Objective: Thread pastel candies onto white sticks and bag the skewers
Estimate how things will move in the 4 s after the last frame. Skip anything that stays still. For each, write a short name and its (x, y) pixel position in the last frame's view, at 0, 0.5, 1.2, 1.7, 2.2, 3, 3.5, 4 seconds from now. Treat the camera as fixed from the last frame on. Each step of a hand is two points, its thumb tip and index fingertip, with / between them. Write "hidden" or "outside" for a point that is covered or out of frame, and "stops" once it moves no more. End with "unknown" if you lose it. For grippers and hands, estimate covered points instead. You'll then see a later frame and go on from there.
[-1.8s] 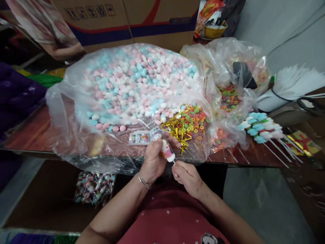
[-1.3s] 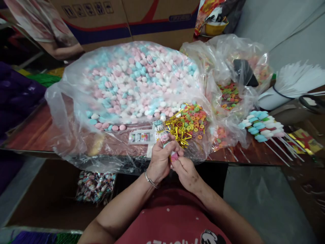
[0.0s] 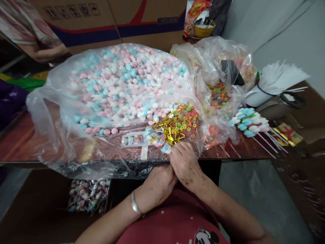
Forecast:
candy skewer in printed wrapper: (159, 142) (157, 147) (152, 156) (152, 159) (157, 157) (168, 157) (167, 154) (156, 173)
gold twist tie: hidden hidden hidden hidden (191, 121) (171, 142) (171, 143) hidden
left hand: (179, 175)/(179, 183) (168, 169)/(171, 171) (159, 143)/(158, 149) (159, 144)/(156, 148) (164, 143)/(160, 145) (171, 143)/(168, 145) (172, 143)/(169, 147) (173, 174)/(173, 175)
right hand: (170, 152)/(169, 158) (168, 167)/(170, 173) (182, 131)/(181, 133) (180, 130)/(179, 132) (190, 119)/(187, 118) (173, 143)/(174, 145) (175, 146)/(172, 148) (173, 172)/(172, 172)

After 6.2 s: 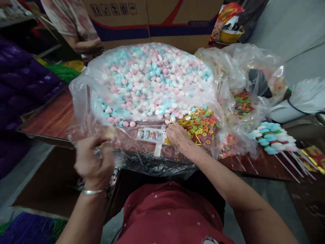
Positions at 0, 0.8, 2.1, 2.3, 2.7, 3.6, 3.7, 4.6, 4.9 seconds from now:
pastel candy skewer: hidden hidden hidden hidden hidden (288, 141) (288, 142) (286, 133) (267, 132)
clear printed candy wrapper: (155, 136) (165, 137) (186, 161) (182, 160) (177, 158) (279, 114) (279, 118) (277, 106) (269, 102)
left hand: (104, 142)/(101, 136) (174, 143)/(169, 146) (185, 158)/(185, 160) (181, 158)/(180, 160) (178, 157)/(174, 157) (277, 120)/(271, 121) (276, 122)/(272, 123) (272, 111)/(270, 116) (262, 106)/(263, 115)
right hand: (168, 133)/(167, 134) (180, 138)/(180, 129) (276, 154)/(267, 147) (298, 157)/(294, 156) (295, 155)/(290, 157) (306, 154)/(300, 158) (305, 154)/(299, 158) (296, 147)/(289, 149) (272, 142)/(265, 146)

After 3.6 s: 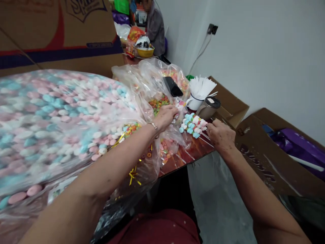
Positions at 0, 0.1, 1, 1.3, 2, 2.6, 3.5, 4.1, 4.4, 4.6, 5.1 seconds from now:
pastel candy skewer: (198, 122) (199, 122) (189, 120) (174, 126) (136, 135) (134, 142) (133, 152) (134, 158) (135, 159) (133, 163) (131, 163)
clear printed candy wrapper: (179, 107) (184, 109) (177, 101) (164, 102) (119, 127) (93, 173) (103, 166) (107, 173) (105, 173) (106, 178) (102, 179)
left hand: (181, 112)/(178, 114) (184, 112)/(182, 114) (177, 106)/(176, 110) (163, 107)/(165, 114) (117, 128)/(122, 136) (97, 162)/(104, 166) (104, 166)/(105, 176) (110, 172)/(107, 180) (105, 170)/(101, 180) (108, 177)/(104, 184) (105, 179)/(104, 184)
right hand: (208, 127)/(208, 130) (208, 127)/(208, 130) (196, 128)/(196, 130) (178, 133)/(179, 137) (147, 141)/(147, 142) (154, 143)/(148, 142) (153, 152)/(147, 151) (150, 156)/(149, 155) (151, 157)/(152, 157) (149, 157)/(149, 156) (147, 157)/(147, 158)

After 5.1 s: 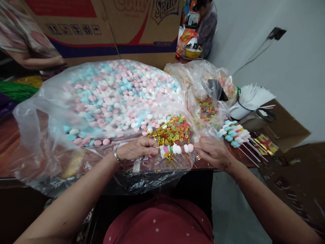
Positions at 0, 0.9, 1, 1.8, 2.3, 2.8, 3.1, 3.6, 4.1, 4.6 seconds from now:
pastel candy skewer: (178, 149) (172, 158) (172, 160) (169, 143) (158, 147) (161, 143) (157, 146) (157, 144) stops
clear printed candy wrapper: (156, 152) (151, 164) (151, 168) (147, 126) (142, 125) (151, 127) (145, 131) (147, 128) stops
left hand: (160, 153)/(156, 157) (170, 165)/(172, 160) (170, 166)/(170, 164) (153, 151)/(146, 143) (154, 124)/(152, 123) (156, 132)/(159, 131) (152, 119)/(150, 120) (151, 120)/(150, 122) (153, 126)/(154, 125) (141, 125)/(152, 125)
right hand: (196, 149)/(191, 150) (189, 157)/(185, 159) (190, 159)/(185, 161) (181, 156)/(177, 158) (166, 163)/(166, 171) (168, 159)/(168, 168) (169, 164)/(164, 164) (166, 161)/(163, 168) (163, 158)/(161, 164) (167, 158)/(165, 165)

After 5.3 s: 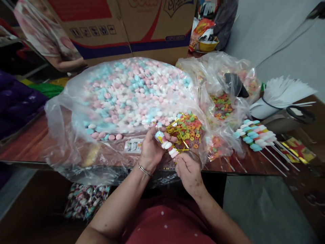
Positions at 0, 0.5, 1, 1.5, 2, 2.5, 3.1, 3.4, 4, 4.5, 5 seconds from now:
pastel candy skewer: (165, 143) (165, 144) (164, 144) (161, 140) (159, 130) (161, 130) hidden hidden hidden (158, 160) (167, 159)
clear printed candy wrapper: (159, 136) (161, 139) (161, 140) (160, 138) (158, 127) (160, 129) (166, 140) (169, 147) (176, 160) (158, 160) (167, 159)
left hand: (157, 125)/(164, 130) (159, 130)/(165, 132) (155, 125)/(159, 127) (170, 133)/(167, 134) (176, 139)/(181, 144) (176, 145)/(179, 153) (172, 170)/(176, 164) (175, 178)/(169, 180) (165, 162)/(170, 161) (168, 147)/(164, 150) (178, 146)/(175, 148)
right hand: (176, 157)/(174, 164) (177, 158)/(172, 161) (176, 161)/(171, 160) (174, 157)/(170, 157) (174, 156)/(169, 153) (174, 150)/(177, 142) (173, 163)/(173, 168) (171, 172)/(173, 177) (181, 149)/(179, 161) (185, 139)/(183, 141) (179, 143)/(178, 151)

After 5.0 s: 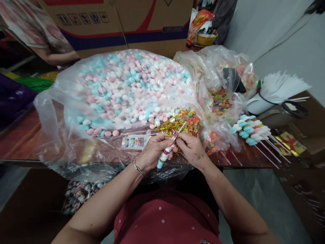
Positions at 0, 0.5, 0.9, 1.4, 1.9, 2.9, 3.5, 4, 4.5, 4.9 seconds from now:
pastel candy skewer: (166, 154) (165, 155) (158, 165) hidden hidden (142, 138) hidden hidden hidden hidden
clear printed candy wrapper: (166, 154) (165, 155) (158, 165) hidden hidden (141, 135) hidden hidden hidden hidden
clear printed candy wrapper: (138, 142) (138, 142) (138, 142) (138, 142) (138, 142) (138, 142) (138, 142) (137, 139) (146, 140) (161, 151)
gold twist tie: (174, 139) (172, 141) (175, 139) (180, 135) (172, 140) (149, 154) hidden hidden hidden hidden
left hand: (177, 141)/(173, 143) (176, 147)/(170, 149) (176, 168)/(174, 167) (178, 140)/(180, 139) unknown
right hand: (177, 138)/(177, 146) (172, 148)/(171, 150) (174, 164)/(172, 162) (183, 134)/(180, 137) (176, 135)/(169, 135) (152, 152)/(150, 157) (155, 134)/(154, 134) (152, 131)/(152, 133) (165, 142)/(162, 137) (173, 148)/(174, 154)

